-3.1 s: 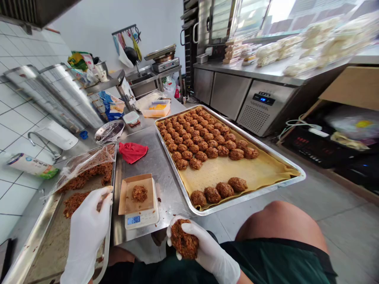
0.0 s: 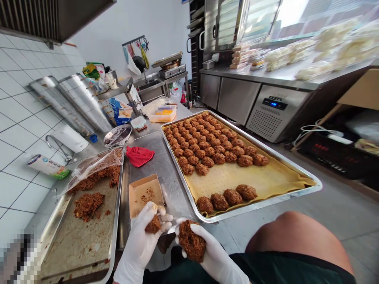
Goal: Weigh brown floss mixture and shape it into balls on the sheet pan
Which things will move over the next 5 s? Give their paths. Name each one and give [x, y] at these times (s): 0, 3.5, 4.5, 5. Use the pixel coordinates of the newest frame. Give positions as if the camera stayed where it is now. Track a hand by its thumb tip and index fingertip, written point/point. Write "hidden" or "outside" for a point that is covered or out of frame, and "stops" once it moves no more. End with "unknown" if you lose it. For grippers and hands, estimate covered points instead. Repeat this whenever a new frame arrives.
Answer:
brown floss ball: [153, 224] [206, 204] [261, 189] [261, 189]
left hand: [156, 209]/[157, 211] [234, 185]/[225, 197] [266, 171]/[266, 168] [180, 230]/[181, 224]

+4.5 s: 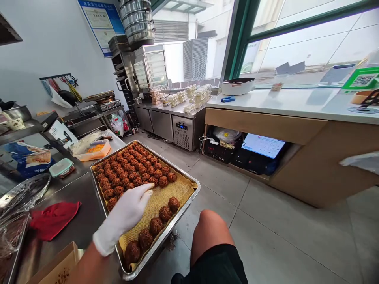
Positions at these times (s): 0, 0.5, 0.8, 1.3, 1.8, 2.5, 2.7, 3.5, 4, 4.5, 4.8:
left hand: [151, 195]/[155, 189] outside outside outside outside outside/[42, 283] outside outside outside outside outside

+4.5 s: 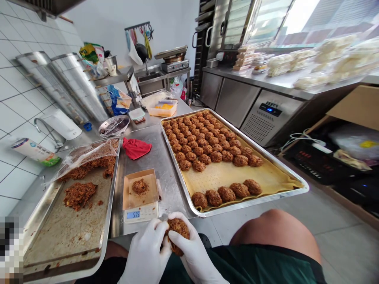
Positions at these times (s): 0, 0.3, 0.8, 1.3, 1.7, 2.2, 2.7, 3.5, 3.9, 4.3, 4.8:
left hand: [160, 236]/[168, 227] [164, 230]/[169, 226] [164, 237]/[171, 235] [132, 188]/[136, 183] [132, 185]/[138, 180] [122, 189]/[127, 185] [135, 191]/[139, 189] [169, 234]/[177, 235] [165, 227]/[171, 228] [135, 188]/[136, 183] [121, 185]/[128, 181]
right hand: [170, 235]/[171, 221] [178, 229]/[177, 217] [174, 233]/[172, 219] [180, 229]/[175, 218] [182, 227]/[177, 216] [179, 227]/[171, 214] [181, 228]/[174, 214] [177, 233]/[175, 222] [177, 231]/[176, 224] [180, 231]/[178, 223] [181, 229]/[178, 221]

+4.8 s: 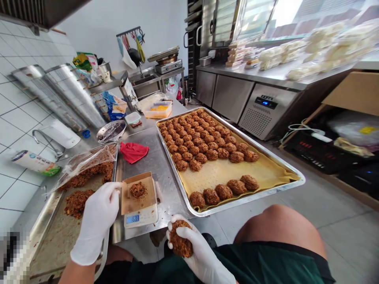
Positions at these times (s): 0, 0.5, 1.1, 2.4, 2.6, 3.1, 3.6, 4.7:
brown floss ball: [137, 190] [137, 190] [139, 189] [136, 216] [150, 204] [149, 211] [149, 218] [151, 219]
left hand: [118, 191]/[125, 186] [127, 193]/[131, 189] [140, 192]/[145, 185] [138, 190]/[140, 206] [144, 196]/[149, 190] [158, 206]/[155, 198] [151, 196]/[153, 207] [152, 199]/[157, 209]
right hand: [178, 231]/[175, 223] [178, 232]/[173, 222] [179, 231]/[174, 221] [179, 228]/[174, 220] [181, 226]/[175, 221] [181, 225]/[175, 218] stops

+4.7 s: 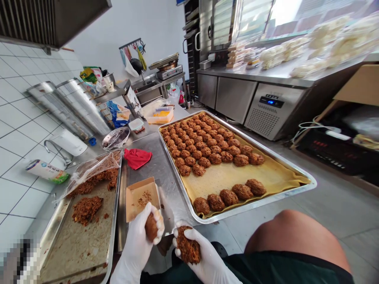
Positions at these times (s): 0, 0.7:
left hand: [153, 206]/[157, 216] [165, 216]/[163, 208]

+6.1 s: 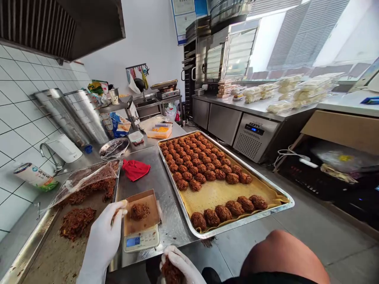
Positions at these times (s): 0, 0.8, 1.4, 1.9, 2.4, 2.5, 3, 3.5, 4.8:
large lump of brown floss mixture: [172, 273] [167, 258] [171, 261] [171, 263] [175, 257] [175, 257] [176, 253] [175, 259] [180, 259]
left hand: [123, 212]/[127, 206] [156, 265]/[158, 250] [163, 268]/[171, 258] [159, 262]/[164, 262] [130, 216]/[132, 213] [132, 210]/[134, 209] [149, 245]/[153, 243] [164, 269]/[171, 262] [126, 209]/[131, 204]
right hand: [170, 248]/[168, 262] [170, 255]/[162, 242] [171, 261]/[163, 246] [167, 258]/[165, 256] [176, 250]/[172, 245] [177, 249]/[172, 244] [182, 247]/[175, 237] [170, 264]/[167, 242] [176, 262]/[174, 246]

